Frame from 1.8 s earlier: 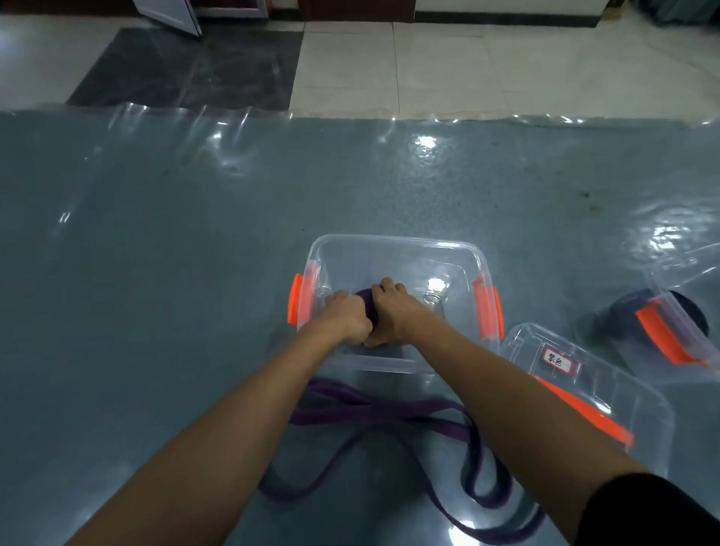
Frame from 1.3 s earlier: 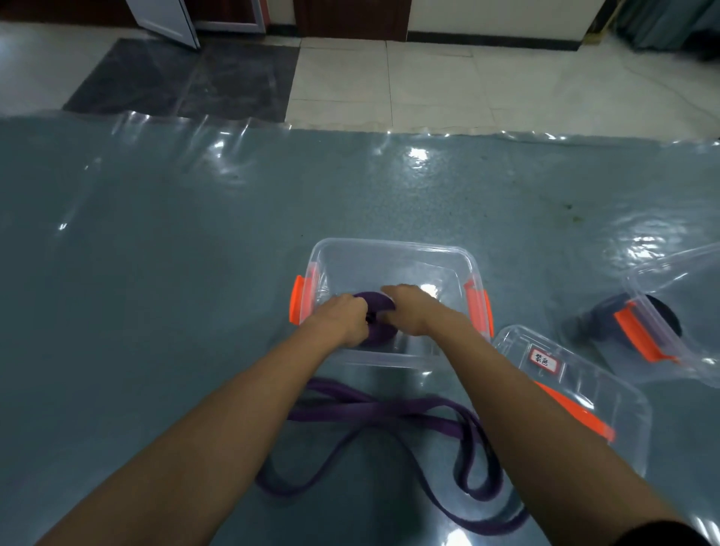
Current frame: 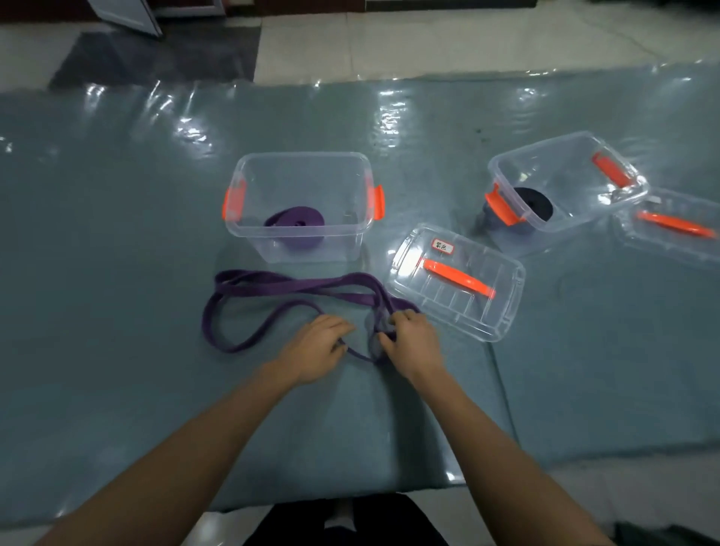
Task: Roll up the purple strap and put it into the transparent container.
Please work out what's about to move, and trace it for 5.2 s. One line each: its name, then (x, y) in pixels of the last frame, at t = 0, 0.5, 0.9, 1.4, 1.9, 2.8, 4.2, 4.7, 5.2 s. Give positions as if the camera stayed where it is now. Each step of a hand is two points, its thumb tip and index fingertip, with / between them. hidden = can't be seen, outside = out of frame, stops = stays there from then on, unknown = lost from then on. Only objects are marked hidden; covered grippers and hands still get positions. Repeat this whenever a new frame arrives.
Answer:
purple strap: (309, 304) (321, 317) (329, 323) (328, 329) (339, 325) (344, 311) (280, 295) (285, 285) (301, 255)
left hand: (342, 346)/(352, 325) (379, 301)/(382, 259) (398, 297)/(400, 304) (381, 305)/(383, 298) (377, 299)/(390, 285) (374, 293)/(368, 269) (276, 278)/(281, 259) (281, 276)/(278, 254) (286, 247)/(278, 225)
right hand: (382, 334)/(393, 324) (428, 307)/(401, 289) (430, 287)/(413, 259) (404, 295)/(402, 275) (419, 292)/(416, 265) (393, 261)/(394, 261) (277, 281)/(281, 263) (294, 253)/(285, 244) (309, 247)/(298, 230)

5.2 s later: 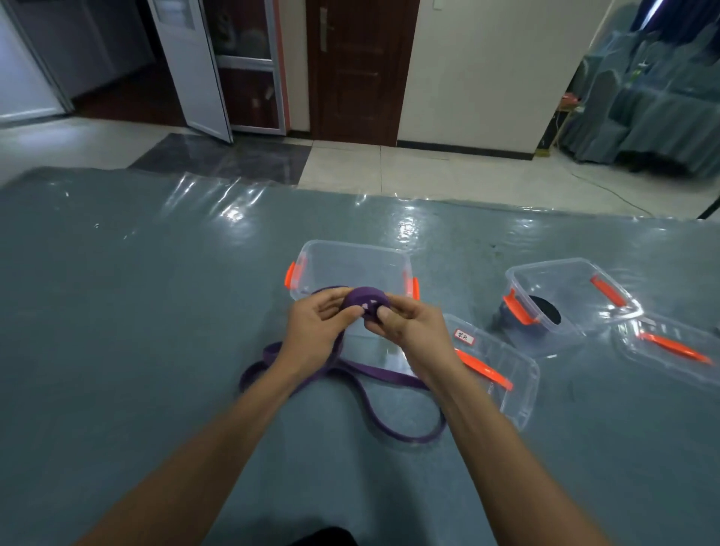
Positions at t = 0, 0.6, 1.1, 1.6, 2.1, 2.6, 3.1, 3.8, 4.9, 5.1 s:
purple strap: (360, 321) (384, 332) (392, 328) (403, 324) (397, 334) (397, 335) (400, 332) (396, 338) (403, 327) (404, 340)
left hand: (360, 311)/(359, 292) (384, 321)/(387, 301) (385, 331)/(384, 308) (394, 323)/(389, 299) (392, 332)/(393, 308) (390, 340)/(390, 314) (392, 339)/(392, 313) (384, 343)/(384, 322) (387, 328)/(381, 303) (390, 338)/(393, 316)
right hand: (377, 313)/(371, 299) (401, 324)/(392, 318) (408, 328)/(402, 312) (417, 326)/(418, 305) (413, 334)/(402, 308) (409, 340)/(407, 316) (415, 336)/(415, 313) (411, 340)/(410, 319) (424, 329)/(422, 309) (417, 338)/(415, 311)

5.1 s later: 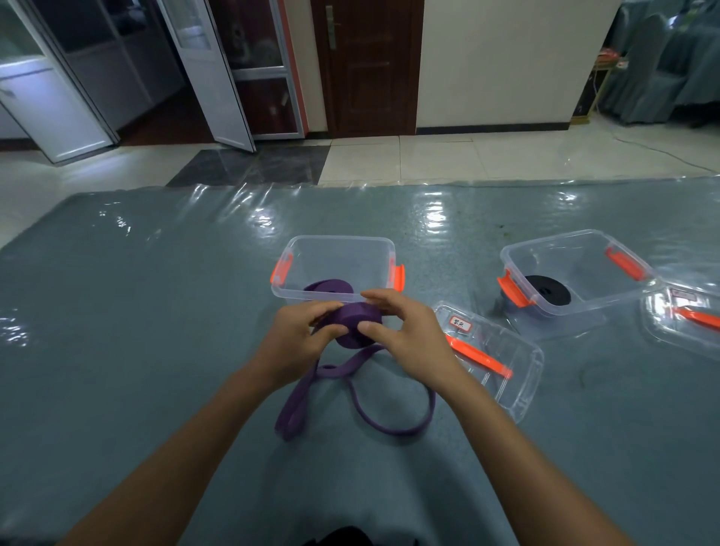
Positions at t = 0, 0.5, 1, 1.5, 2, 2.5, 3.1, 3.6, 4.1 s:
purple strap: (353, 328) (355, 320) (357, 312) (356, 301) (353, 297) (353, 300) (353, 303) (354, 297) (349, 296)
left hand: (341, 326)/(344, 303) (338, 323)/(340, 299) (345, 312)/(343, 288) (339, 310)/(333, 285) (338, 306)/(336, 281) (341, 308)/(336, 281) (337, 312)/(332, 286) (342, 303)/(336, 276) (339, 300)/(338, 272)
right hand: (364, 324)/(362, 297) (370, 322)/(369, 300) (374, 314)/(375, 289) (373, 304)/(374, 279) (366, 298)/(371, 272) (371, 296)/(369, 273) (372, 301)/(371, 280) (372, 296)/(371, 274) (365, 290)/(362, 264)

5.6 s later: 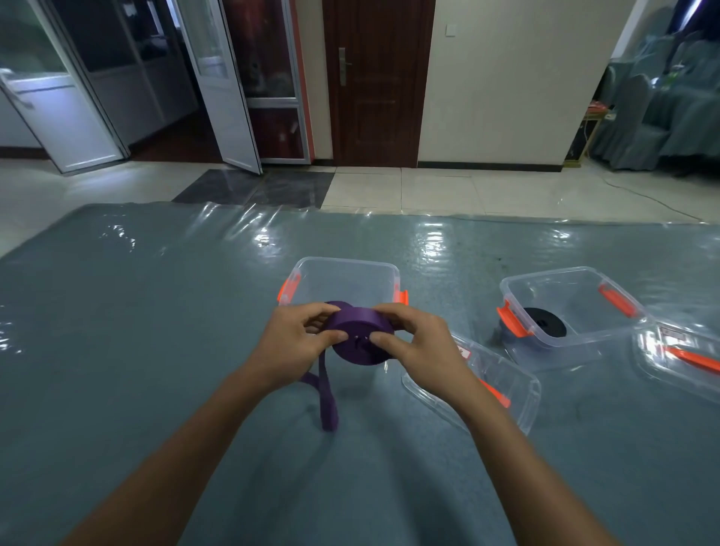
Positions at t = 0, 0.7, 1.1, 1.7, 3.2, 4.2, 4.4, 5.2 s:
purple strap: (360, 335) (363, 335) (362, 320) (358, 339) (333, 254) (324, 282) (341, 326) (352, 336)
left hand: (344, 337)/(344, 314) (343, 340)/(339, 317) (335, 331)/(335, 311) (344, 344)/(345, 319) (309, 260)/(309, 243) (304, 287)/(304, 272) (325, 327)/(330, 313) (327, 345)/(331, 320)
right hand: (372, 336)/(369, 310) (376, 330)/(375, 308) (384, 324)/(381, 312) (374, 341)/(371, 322) (348, 372)/(355, 367) (368, 375)/(375, 346) (363, 330)/(374, 286) (371, 337)/(369, 316)

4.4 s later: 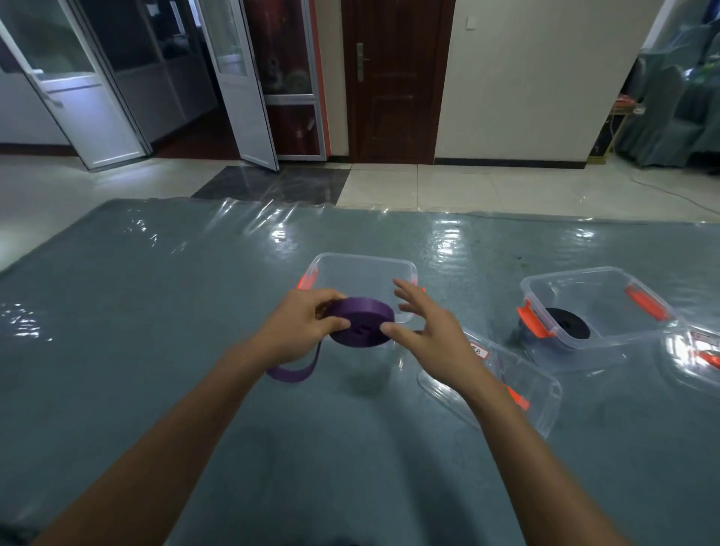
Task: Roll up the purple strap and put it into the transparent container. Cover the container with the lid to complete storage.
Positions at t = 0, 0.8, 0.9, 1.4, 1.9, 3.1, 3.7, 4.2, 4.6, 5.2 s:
purple strap: (360, 322) (371, 332) (370, 338) (379, 329) (382, 335) (351, 350) (348, 312) (351, 279) (347, 299) (351, 301)
left hand: (344, 322)/(349, 308) (346, 340)/(349, 315) (347, 341)/(352, 315) (352, 336)/(349, 309) (359, 334)/(359, 309) (341, 329)/(350, 318) (334, 312)/(330, 295) (328, 286)/(328, 291) (332, 303)/(334, 306) (341, 307)/(338, 303)
right hand: (382, 327)/(394, 282) (390, 334)/(389, 312) (383, 340)/(383, 310) (400, 328)/(401, 309) (407, 329)/(404, 304) (349, 397)/(369, 316) (336, 334)/(367, 291) (344, 300)/(366, 275) (340, 322)/(360, 296) (349, 317)/(361, 294)

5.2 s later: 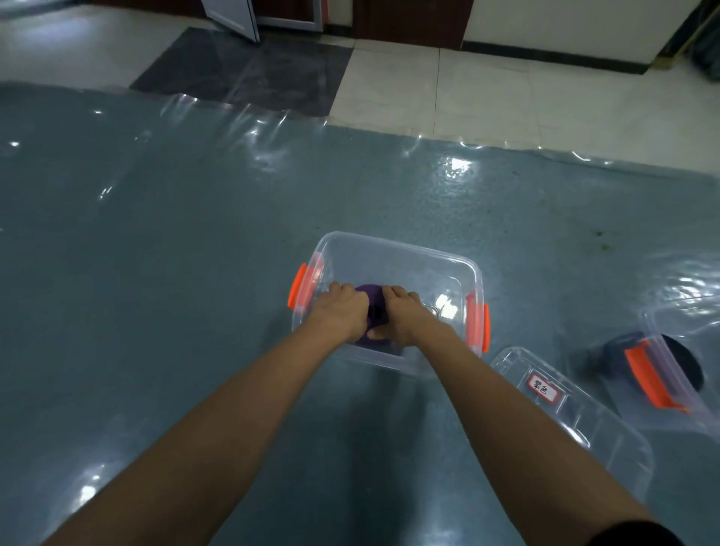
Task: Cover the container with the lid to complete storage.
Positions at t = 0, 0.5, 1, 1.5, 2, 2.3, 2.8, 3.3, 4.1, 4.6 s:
purple strap: (372, 307) (368, 322) stops
clear lid with orange handle: (574, 426) (574, 426) (544, 433) (550, 445) (523, 377) (418, 303) (392, 295) (391, 294) (382, 309) (382, 309)
left hand: (358, 318)/(352, 307) (493, 358)/(497, 347) (484, 446)/(483, 419) (500, 447)/(499, 426) (473, 403)/(469, 352) (339, 340)/(326, 307) (311, 328)/(307, 310) (342, 296)/(329, 266) (422, 322)/(429, 290) (426, 326)/(432, 289)
right hand: (369, 333)/(385, 292) (539, 388)/(532, 365) outside/(611, 525) outside (580, 500)/(585, 492) (499, 375)/(507, 378) (465, 352)/(467, 342) (444, 317)/(476, 288) (466, 328)/(475, 299) (470, 331)/(480, 304)

